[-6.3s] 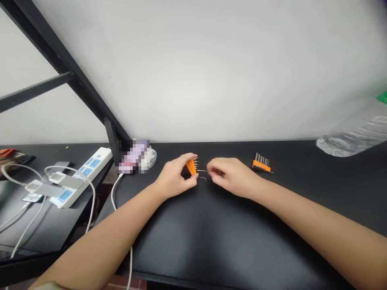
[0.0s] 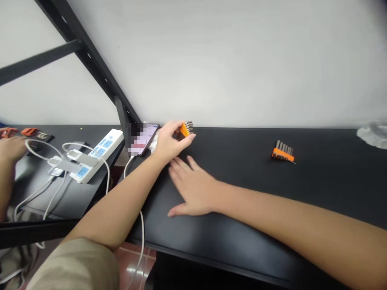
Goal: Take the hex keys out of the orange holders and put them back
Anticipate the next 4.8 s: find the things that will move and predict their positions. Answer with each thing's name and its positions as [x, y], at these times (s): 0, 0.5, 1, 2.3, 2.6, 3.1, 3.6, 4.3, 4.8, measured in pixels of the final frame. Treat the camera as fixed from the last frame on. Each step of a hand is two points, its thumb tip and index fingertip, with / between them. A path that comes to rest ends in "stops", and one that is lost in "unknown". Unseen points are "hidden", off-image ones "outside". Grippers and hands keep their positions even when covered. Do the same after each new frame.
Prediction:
orange hex key holder: [184, 130] [190, 135] [191, 137] [199, 148] [202, 148] stops
orange hex key holder: [283, 155] [283, 155] [283, 155] [283, 155] [283, 155] [255, 157] [226, 159] [220, 165] [219, 167]
left hand: [193, 136]/[189, 127] [198, 142]/[194, 134] [200, 143]/[196, 135] [205, 156]/[204, 145] [207, 159]/[209, 142] [206, 158]/[208, 140] [229, 177]/[225, 154] [223, 178]/[221, 167] [228, 181]/[225, 168]
right hand: [169, 218]/[169, 169] [179, 246]/[165, 200] [204, 242]/[191, 193] [263, 224]/[251, 190] [309, 217]/[307, 182] [262, 152]/[265, 154] [235, 143]/[233, 150] [226, 172]/[223, 168] [227, 172]/[226, 172]

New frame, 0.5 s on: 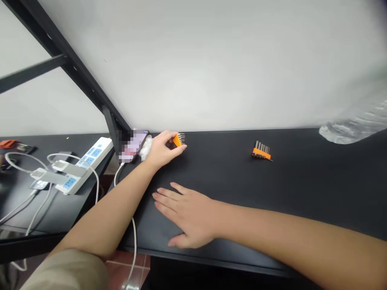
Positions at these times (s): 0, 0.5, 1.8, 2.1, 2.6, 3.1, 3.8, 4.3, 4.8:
orange hex key holder: [177, 141] [178, 143] [185, 152] [189, 152] stops
orange hex key holder: [262, 153] [262, 153] [262, 153] [262, 153] [237, 157] [211, 161] [206, 167] [205, 169] [207, 162]
left hand: [184, 146]/[181, 139] [187, 147]/[183, 141] [192, 160]/[191, 149] [195, 162]/[195, 146] [193, 161]/[195, 144] [214, 177]/[210, 157] [208, 179]/[206, 169] [212, 181]/[209, 169] [214, 173]/[210, 160]
right hand: [169, 248]/[155, 204] [193, 241]/[180, 196] [247, 219]/[234, 189] [285, 208]/[281, 177] [243, 153]/[246, 155] [216, 146]/[215, 152] [210, 174]/[208, 170] [210, 173]/[211, 174] [207, 156]/[213, 168]

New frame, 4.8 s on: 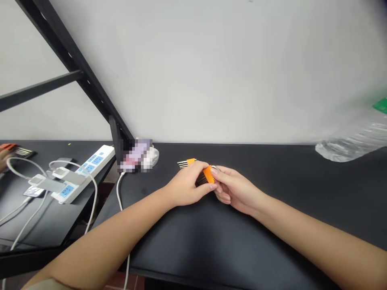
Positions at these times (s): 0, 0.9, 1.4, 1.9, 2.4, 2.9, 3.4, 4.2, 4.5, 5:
orange hex key holder: [209, 175] [206, 181] [203, 183] [202, 185] [201, 190] [199, 189] [199, 187] [199, 191] [193, 186] [191, 184]
silver hex key: hidden hidden hidden hidden hidden hidden hidden hidden [207, 181] [213, 176]
left hand: [216, 186]/[213, 174] [215, 191]/[203, 187] [211, 193]/[198, 188] [211, 194]/[196, 187] [210, 197]/[197, 187] [207, 197]/[194, 185] [201, 196]/[194, 184] [204, 194]/[199, 197] [198, 193]/[199, 188] [196, 195]/[190, 183]
right hand: [211, 170]/[215, 182] [212, 165]/[221, 187] [210, 172]/[218, 189] [212, 178]/[222, 190] [217, 179]/[225, 183] [209, 221]/[202, 182] [211, 223]/[205, 180] [211, 220]/[206, 178] [211, 218]/[209, 177] [223, 177]/[216, 169]

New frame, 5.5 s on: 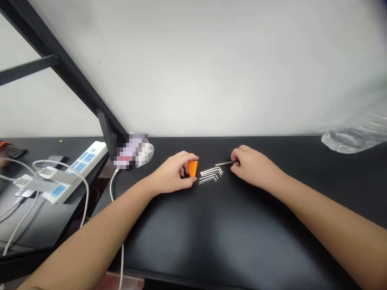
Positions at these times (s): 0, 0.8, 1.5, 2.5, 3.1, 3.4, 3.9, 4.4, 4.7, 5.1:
orange hex key holder: [193, 168] [197, 173] [198, 169] [200, 176] [197, 170] [197, 170] [197, 169] [204, 178] [201, 173] [197, 168]
large silver hex key: [224, 164] [211, 165] [206, 159] [208, 167] hidden hidden hidden hidden hidden hidden
silver hex key: [210, 170] [210, 170] [216, 163] [208, 170] hidden hidden hidden hidden hidden hidden
silver hex key: [211, 172] [211, 172] [211, 172] [211, 172] [211, 172] [224, 165] [211, 166] [210, 173] hidden hidden
silver hex key: [209, 176] [209, 176] [209, 176] [209, 176] [209, 176] [209, 176] [209, 176] [215, 173] [218, 171] [222, 169]
left hand: [195, 181]/[202, 162] [202, 186]/[206, 169] [202, 182]/[205, 165] [206, 187]/[209, 169] [201, 179]/[209, 157] [201, 178]/[205, 163] [201, 180]/[202, 156] [206, 188]/[210, 165] [204, 186]/[207, 160] [200, 174]/[206, 161]
right hand: [237, 165]/[235, 164] [229, 166]/[219, 166] [228, 166]/[224, 166] [221, 174]/[211, 174] [222, 168]/[218, 169] [234, 171]/[233, 171] [225, 165]/[221, 170] [219, 177]/[210, 181] [218, 174]/[214, 174] [232, 174]/[232, 175]

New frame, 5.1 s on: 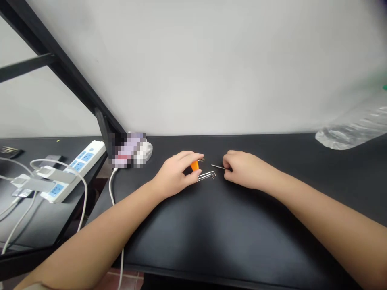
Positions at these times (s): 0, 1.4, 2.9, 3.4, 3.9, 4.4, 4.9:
small silver hex key: [206, 173] [206, 173] [208, 169] [208, 171] [206, 165] [204, 168] hidden
left hand: [198, 171]/[204, 158] [199, 174]/[203, 161] [200, 178]/[201, 155] [201, 181]/[203, 161] [202, 177]/[199, 156] [202, 179]/[200, 160] [198, 174]/[198, 157]
right hand: [229, 171]/[229, 172] [218, 169]/[216, 171] [219, 170]/[215, 174] [220, 172]/[214, 177] [214, 167]/[211, 169] [211, 173]/[211, 175] [216, 172]/[213, 177]

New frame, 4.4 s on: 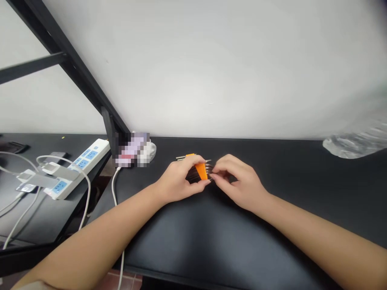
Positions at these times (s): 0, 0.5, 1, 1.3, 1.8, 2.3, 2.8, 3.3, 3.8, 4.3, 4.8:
orange hex key holder: [201, 171] [198, 167] [197, 167] [198, 167] [197, 167] [199, 171] [200, 168] [195, 164] [197, 165] [199, 170] [199, 170]
thin silver hex key: [211, 180] [211, 180] [219, 182] [218, 186] [210, 175] [210, 174] [206, 173] hidden hidden hidden hidden
left hand: [207, 183]/[205, 163] [202, 177]/[203, 159] [202, 177]/[202, 159] [203, 178]/[204, 159] [202, 177]/[202, 156] [204, 180]/[206, 160] [206, 180]/[203, 157] [200, 173]/[200, 155] [201, 175]/[200, 156] [203, 180]/[205, 160] [204, 180]/[205, 160]
right hand: [216, 176]/[216, 178] [220, 176]/[217, 180] [232, 185]/[232, 188] [231, 186]/[231, 190] [224, 179]/[223, 183] [226, 175]/[215, 179] [216, 178]/[207, 175] [222, 186]/[221, 188] [223, 184]/[222, 186] [226, 177]/[219, 180] [226, 178]/[219, 180]

